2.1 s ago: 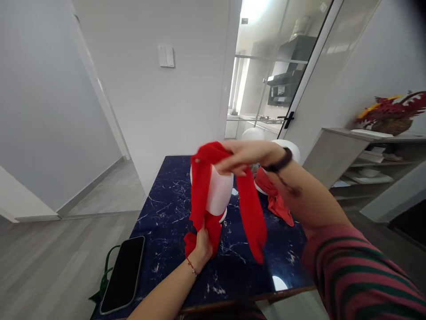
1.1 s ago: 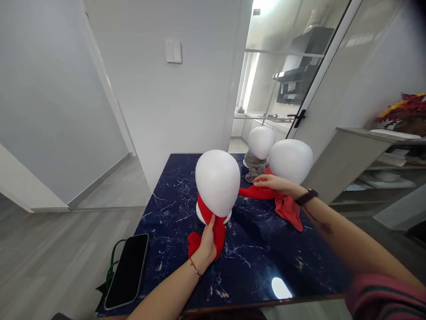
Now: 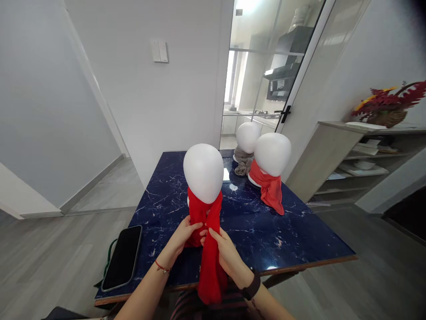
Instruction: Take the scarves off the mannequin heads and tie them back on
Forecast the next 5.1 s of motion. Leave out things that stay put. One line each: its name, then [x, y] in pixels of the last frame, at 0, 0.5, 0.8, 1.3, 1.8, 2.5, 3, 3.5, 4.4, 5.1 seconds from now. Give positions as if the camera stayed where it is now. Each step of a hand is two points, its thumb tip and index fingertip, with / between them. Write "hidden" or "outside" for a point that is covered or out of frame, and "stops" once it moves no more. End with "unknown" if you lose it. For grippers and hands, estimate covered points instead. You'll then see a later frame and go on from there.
bright red scarf: [208, 227] [205, 231] [207, 230] [206, 228] [206, 222] [210, 221] [208, 223] [205, 221] [207, 218] [204, 212]
left hand: [206, 223]/[205, 222] [188, 223]/[201, 218] [207, 243]/[210, 238] [196, 247]/[191, 238] [184, 232]/[186, 227] [203, 220]/[209, 223] [206, 210]/[208, 216] [190, 213]/[192, 207] [183, 230]/[189, 227] [191, 247]/[193, 246]
right hand: [210, 227]/[207, 226] [208, 221]/[205, 223] [212, 215]/[208, 225] [208, 228]/[209, 223] [210, 232]/[209, 222] [208, 233]/[211, 212] [205, 235]/[206, 214] [205, 235]/[203, 224] [218, 215]/[222, 196] [215, 204]/[216, 194]

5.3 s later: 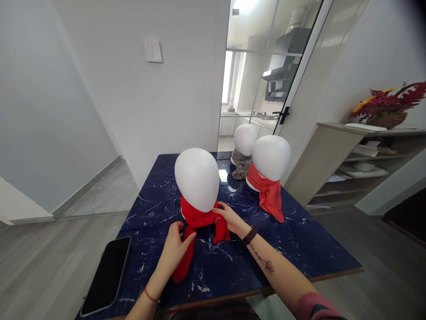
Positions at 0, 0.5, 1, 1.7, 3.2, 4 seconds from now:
bright red scarf: [199, 222] [203, 230] [200, 234] [198, 233] [200, 246] [209, 234]
white mannequin head: [197, 180] [197, 180] [197, 180] [197, 180] [196, 182] [211, 168]
left hand: [194, 235]/[189, 227] [209, 236]/[208, 237] [204, 230]/[199, 223] [198, 230]/[196, 228] [181, 215]/[185, 207] [189, 213]/[189, 200]
right hand: [211, 209]/[214, 204] [208, 216]/[207, 218] [208, 229]/[209, 237] [211, 220]/[209, 224] [217, 208]/[214, 205] [226, 200]/[225, 200]

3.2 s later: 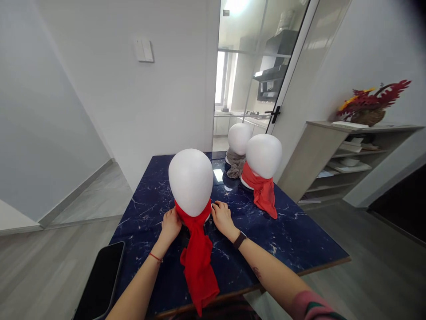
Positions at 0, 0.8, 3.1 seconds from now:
bright red scarf: [197, 247] [205, 234] [303, 234]
white mannequin head: [191, 182] [205, 168] [301, 183]
right hand: [213, 208]/[210, 205] [221, 199]/[220, 200] unknown

